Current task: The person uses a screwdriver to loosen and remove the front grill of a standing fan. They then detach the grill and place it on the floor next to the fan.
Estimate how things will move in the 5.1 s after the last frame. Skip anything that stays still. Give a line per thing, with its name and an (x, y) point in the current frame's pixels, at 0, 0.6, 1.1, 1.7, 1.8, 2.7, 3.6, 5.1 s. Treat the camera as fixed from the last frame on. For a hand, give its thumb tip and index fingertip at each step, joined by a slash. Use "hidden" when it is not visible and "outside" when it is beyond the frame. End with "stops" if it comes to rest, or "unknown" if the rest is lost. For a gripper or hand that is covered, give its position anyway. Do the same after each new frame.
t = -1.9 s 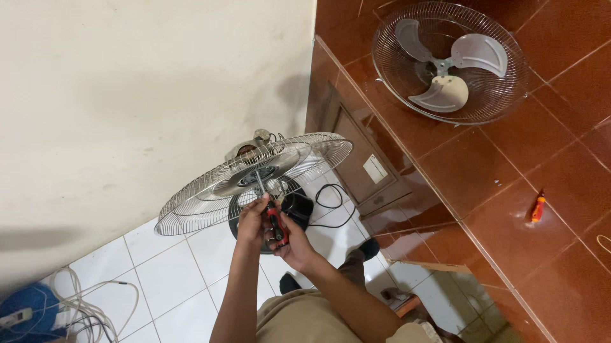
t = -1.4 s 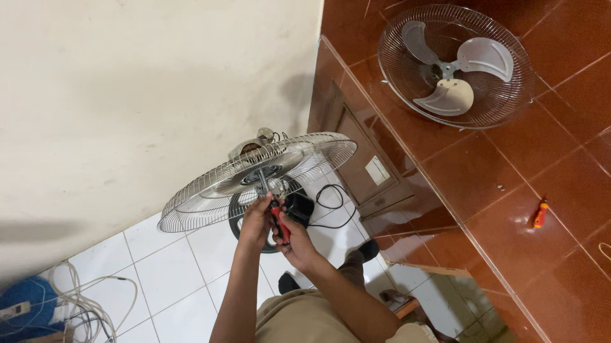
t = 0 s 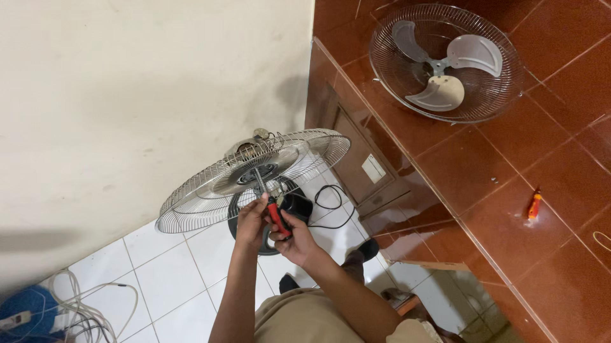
left hand: (264, 195)/(267, 205) (273, 197)/(270, 202) stops

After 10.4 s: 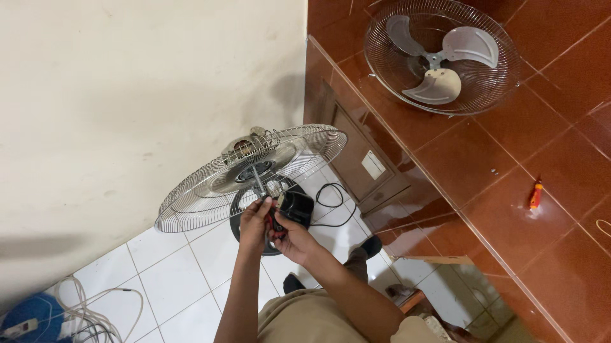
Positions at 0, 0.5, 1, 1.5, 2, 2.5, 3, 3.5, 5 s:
left hand: (268, 199)/(271, 201) (270, 200)/(271, 202) (264, 201)/(273, 202) (274, 197)/(275, 196) (269, 199)/(276, 194) (272, 192)/(266, 189) stops
right hand: (277, 212)/(273, 221) (280, 210)/(276, 217) (281, 212)/(271, 218) (280, 214)/(280, 216) (288, 204)/(271, 216) (280, 209)/(278, 214) (284, 198)/(274, 209) (279, 203)/(272, 216) (277, 204)/(275, 210)

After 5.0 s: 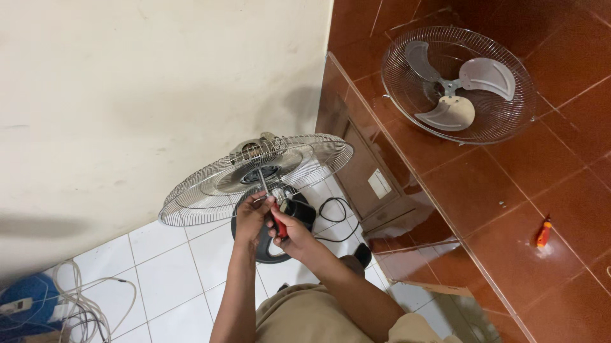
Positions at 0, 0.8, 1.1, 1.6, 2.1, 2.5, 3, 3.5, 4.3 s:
left hand: (271, 198)/(268, 193) (272, 200)/(268, 195) (267, 198)/(269, 193) (274, 198)/(269, 194) (267, 199)/(269, 196) (267, 198)/(273, 198) (269, 194)/(270, 193) (262, 194)/(268, 189) (248, 185)/(253, 181)

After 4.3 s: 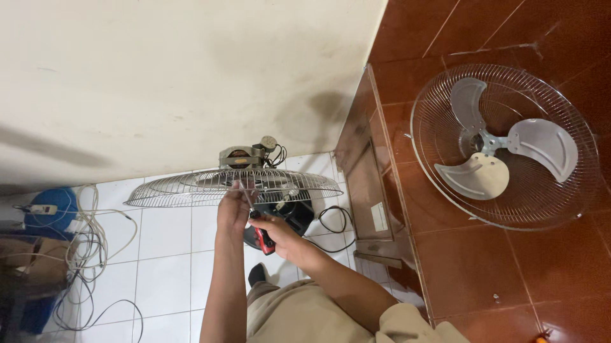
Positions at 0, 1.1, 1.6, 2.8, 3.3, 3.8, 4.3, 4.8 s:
red and black screwdriver: (257, 220) (253, 227) (250, 230) (246, 231) (246, 227) (245, 227) (246, 231) (249, 234)
left hand: (235, 183)/(242, 181) (240, 185)/(240, 184) (236, 187)/(235, 189) (239, 188)/(245, 186) (250, 193)/(249, 183) (249, 187)/(249, 181) stops
right hand: (250, 222)/(255, 224) (245, 224)/(248, 228) (250, 219)/(249, 228) (237, 219)/(239, 221) (250, 216)/(248, 217) (256, 219)/(243, 229) (254, 223)/(244, 231) (253, 224)/(243, 236)

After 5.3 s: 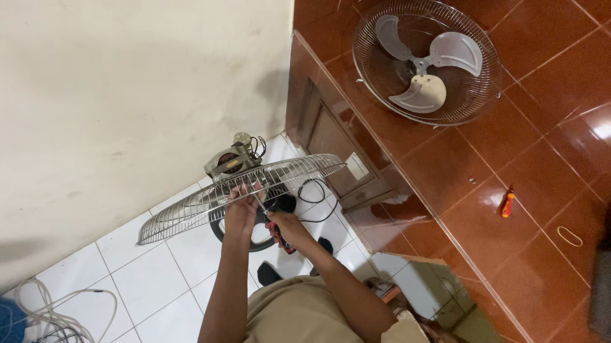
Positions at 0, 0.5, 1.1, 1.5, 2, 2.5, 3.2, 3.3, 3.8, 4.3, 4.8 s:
red and black screwdriver: (270, 223) (279, 219) (281, 217) (284, 211) (291, 201) (283, 198) (274, 192) (271, 191) (267, 192) (267, 192) (266, 198)
left hand: (244, 189)/(243, 186) (248, 190)/(244, 188) (249, 190)/(247, 187) (248, 187)/(249, 187) (257, 191)/(253, 185) (251, 190)/(252, 188) (247, 191)/(250, 188) (247, 193)/(253, 190) (247, 192)/(247, 188) (243, 192)/(243, 188) (242, 194)/(247, 190)
right hand: (271, 213)/(269, 228) (280, 211)/(280, 224) (284, 209)/(284, 221) (277, 215)/(281, 220) (273, 195)/(273, 185) (266, 194)/(267, 194) (255, 192)/(254, 189) (255, 191)/(252, 187) (253, 191)/(253, 187) (253, 193)/(253, 187) (252, 198)/(253, 194)

